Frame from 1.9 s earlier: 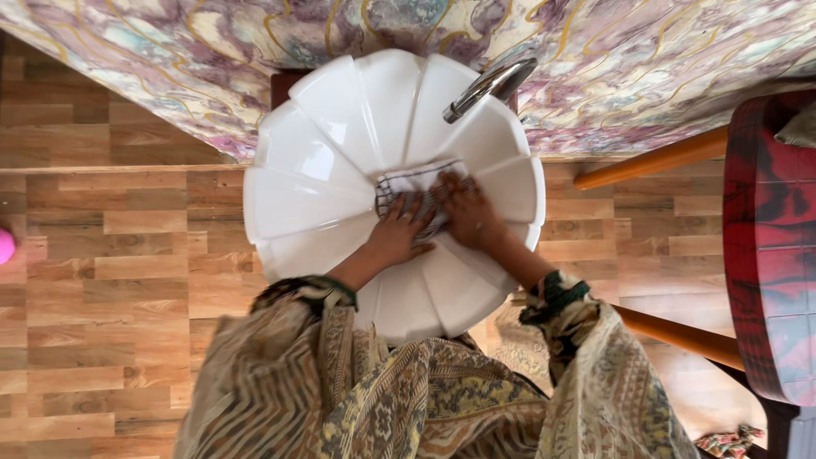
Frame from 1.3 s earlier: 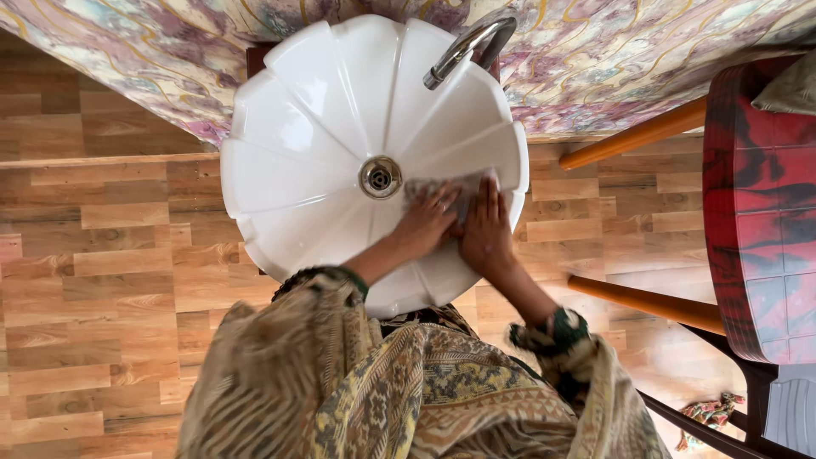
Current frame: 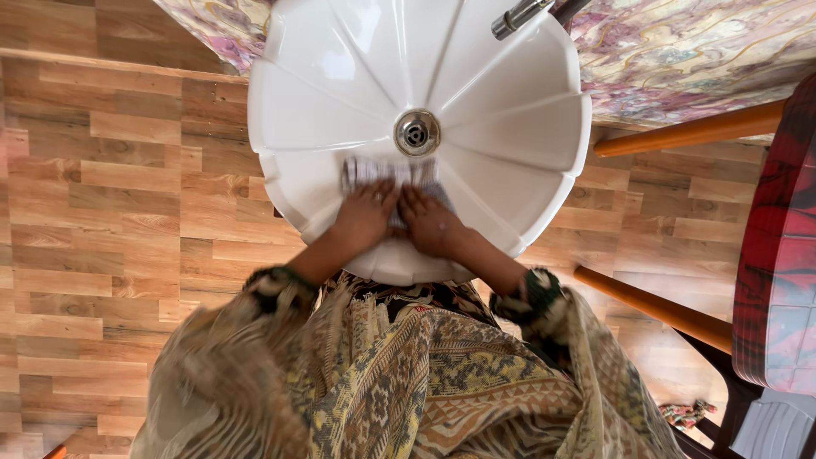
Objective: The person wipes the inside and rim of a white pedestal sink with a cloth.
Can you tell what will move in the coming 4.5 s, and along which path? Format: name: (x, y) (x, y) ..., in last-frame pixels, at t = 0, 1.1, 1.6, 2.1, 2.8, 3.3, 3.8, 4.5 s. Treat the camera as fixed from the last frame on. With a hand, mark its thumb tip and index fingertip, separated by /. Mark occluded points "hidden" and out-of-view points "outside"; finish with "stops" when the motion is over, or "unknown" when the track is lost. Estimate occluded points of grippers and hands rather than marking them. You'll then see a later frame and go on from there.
white checked cloth: (393, 186) (334, 178) (313, 131) outside (448, 28) (421, 125) (499, 87) (415, 223)
left hand: (403, 233)/(396, 184) (335, 215)/(337, 195) (315, 171)/(316, 136) (408, 42)/(420, 8) (442, 85)/(443, 31) (424, 158)/(423, 120) (484, 135)/(494, 101) (432, 254)/(423, 225)
right hand: (390, 231)/(399, 194) (348, 226)/(347, 208) (327, 188)/(317, 150) (409, 57)/(415, 20) (461, 60)/(445, 46) (439, 156)/(425, 128) (519, 137)/(507, 115) (437, 260)/(433, 246)

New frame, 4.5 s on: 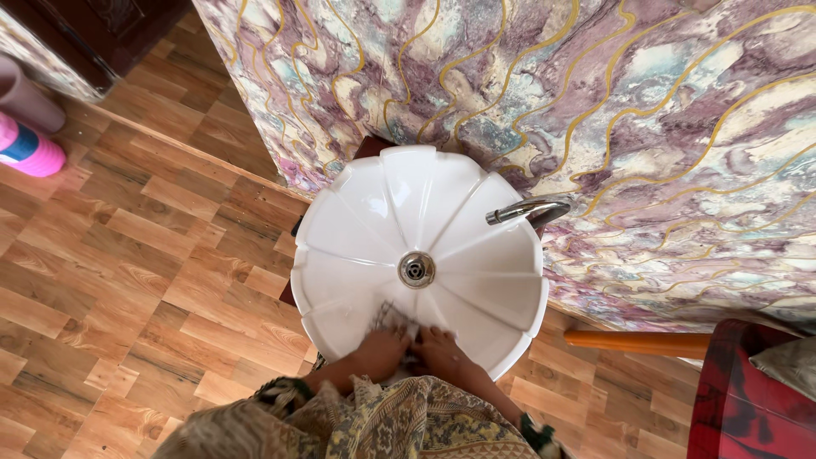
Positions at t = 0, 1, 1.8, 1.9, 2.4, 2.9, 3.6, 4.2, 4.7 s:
white checked cloth: (399, 326) (407, 291) (394, 339) (392, 341) (396, 233) (403, 252) (416, 229) (430, 207) (424, 243)
left hand: (404, 360)/(404, 333) (414, 324)/(412, 295) (401, 374)/(396, 364) (400, 384)/(393, 359) (401, 263)/(402, 232) (401, 284)/(403, 260) (401, 261)/(412, 236) (414, 234)/(430, 213) (412, 270)/(420, 252)
right hand: (408, 364)/(408, 352) (418, 328)/(405, 305) (405, 387)/(402, 378) (406, 389)/(398, 367) (417, 274)/(410, 241) (414, 286)/(403, 250) (416, 274)/(417, 237) (425, 243)/(431, 211) (413, 277)/(422, 248)

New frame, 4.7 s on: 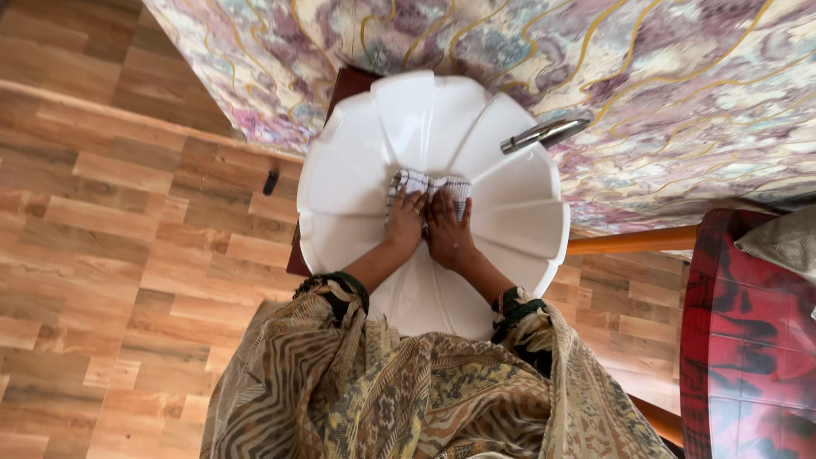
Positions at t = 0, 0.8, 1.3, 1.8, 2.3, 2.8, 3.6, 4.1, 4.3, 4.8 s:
white checked cloth: (428, 195) (418, 190) (414, 177) (409, 194) (427, 177) (395, 182) (368, 167) (386, 169) (385, 147) (430, 236)
left hand: (419, 225)/(423, 203) (423, 207)/(413, 187) (410, 214)/(409, 195) (403, 224)/(411, 198) (418, 208)/(412, 184) (430, 212)/(422, 177) (425, 186)/(410, 153) (424, 193)/(405, 168) (425, 191)/(404, 162) (429, 198)/(426, 167)
right hand: (425, 234)/(429, 201) (414, 222)/(421, 196) (413, 222)/(420, 198) (412, 225)/(410, 217) (401, 201)/(403, 167) (400, 196)/(404, 166) (383, 200)/(372, 175) (400, 201)/(389, 174) (384, 177)/(390, 147) (409, 272)/(395, 242)

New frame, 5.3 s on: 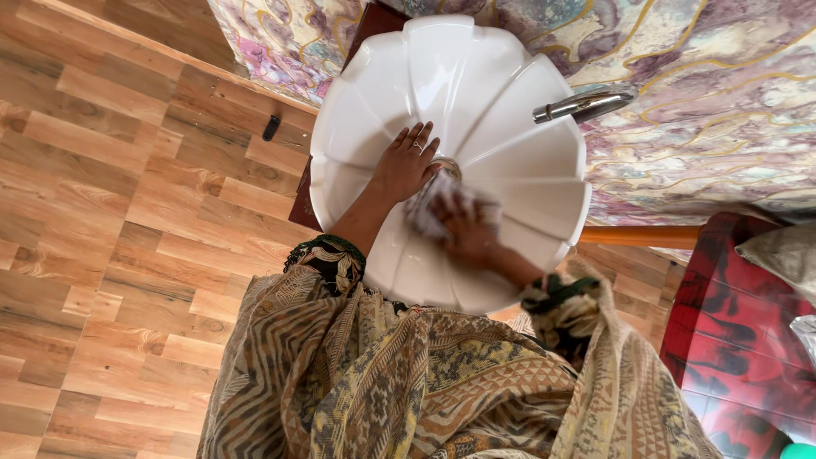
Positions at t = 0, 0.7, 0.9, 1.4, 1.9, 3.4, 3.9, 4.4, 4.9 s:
white checked cloth: (450, 210) (453, 213) (450, 200) (458, 210) (502, 153) (380, 101) (448, 97) (433, 186) (482, 206)
left hand: (439, 164)/(435, 137) (457, 219)/(452, 183) (454, 252)/(449, 202) (447, 249)/(459, 213) (491, 189)/(510, 151) (376, 130)/(381, 100) (439, 125)/(453, 99) (425, 214)/(443, 189) (468, 237)/(489, 206)
right hand: (437, 234)/(432, 199) (450, 252)/(456, 208) (450, 254)/(459, 198) (487, 242)/(471, 210) (523, 180)/(521, 154) (406, 119)/(389, 89) (467, 126)/(463, 93) (455, 214)/(449, 184) (509, 222)/(504, 199)

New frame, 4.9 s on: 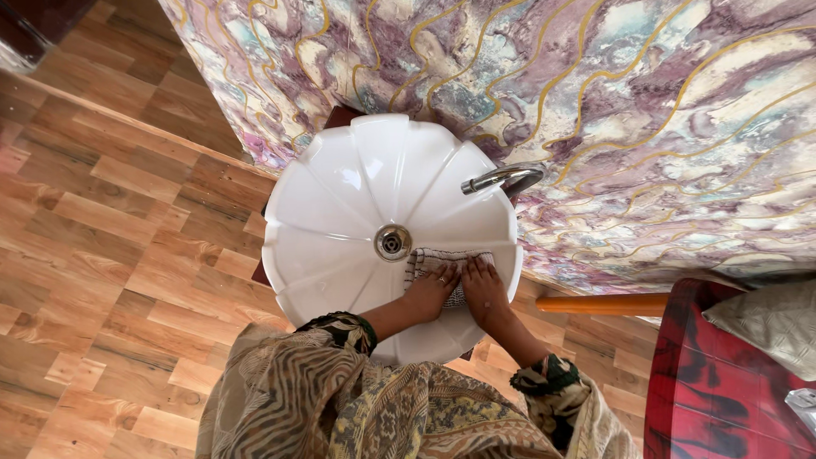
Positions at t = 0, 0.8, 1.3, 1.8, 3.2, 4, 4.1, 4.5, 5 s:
white checked cloth: (449, 272) (356, 318) (357, 318) (347, 260) (344, 240) (416, 193) (428, 178) (432, 195) (398, 328)
left hand: (437, 302)/(456, 272) (363, 349)/(362, 341) (383, 345)/(378, 342) (360, 295)/(356, 274) (368, 263)/(367, 239) (415, 221)/(424, 199) (424, 206)/(436, 183) (429, 214)/(440, 197) (398, 354)/(401, 344)
right hand: (474, 288)/(469, 266) (400, 353)/(373, 322) (403, 344)/(382, 332) (374, 298)/(363, 265) (370, 276)/(350, 246) (437, 210)/(427, 185) (451, 196)/(440, 169) (449, 221)/(449, 196) (429, 348)/(421, 332)

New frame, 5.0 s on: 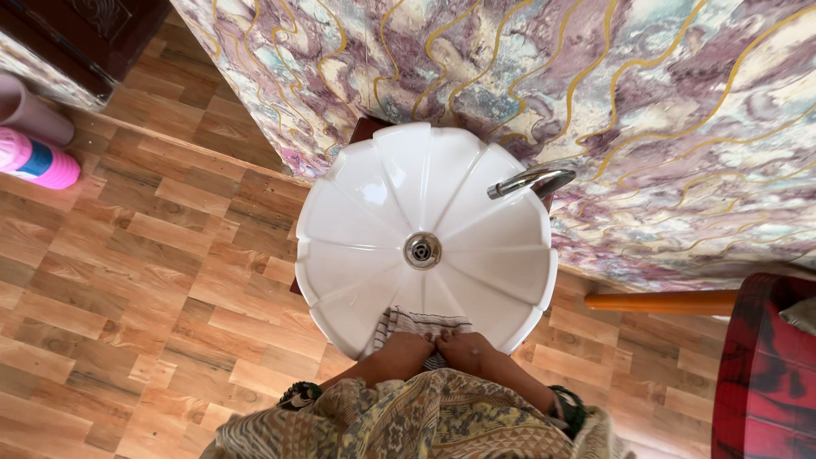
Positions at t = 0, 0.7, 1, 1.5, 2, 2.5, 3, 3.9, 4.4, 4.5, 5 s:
white checked cloth: (418, 334) (402, 320) (406, 279) (407, 267) (410, 268) (408, 283) (404, 300) (361, 270) (380, 191) (382, 186) (461, 188)
left hand: (419, 359)/(422, 350) (407, 345)/(411, 326) (419, 313)/(413, 302) (417, 288)/(418, 269) (415, 291)/(420, 269) (415, 309)/(417, 290) (413, 332)/(411, 321) (367, 301)/(366, 277) (395, 234)/(390, 195) (403, 228)/(392, 189) (464, 234)/(470, 196)
right hand: (450, 354)/(441, 338) (430, 351)/(418, 321) (424, 315)/(425, 286) (424, 297)/(424, 270) (425, 293)/(426, 268) (423, 314)/(424, 284) (426, 328)/(419, 302) (383, 307)/(375, 274) (403, 206)/(391, 183) (411, 197)/(396, 176) (482, 215)/(483, 187)

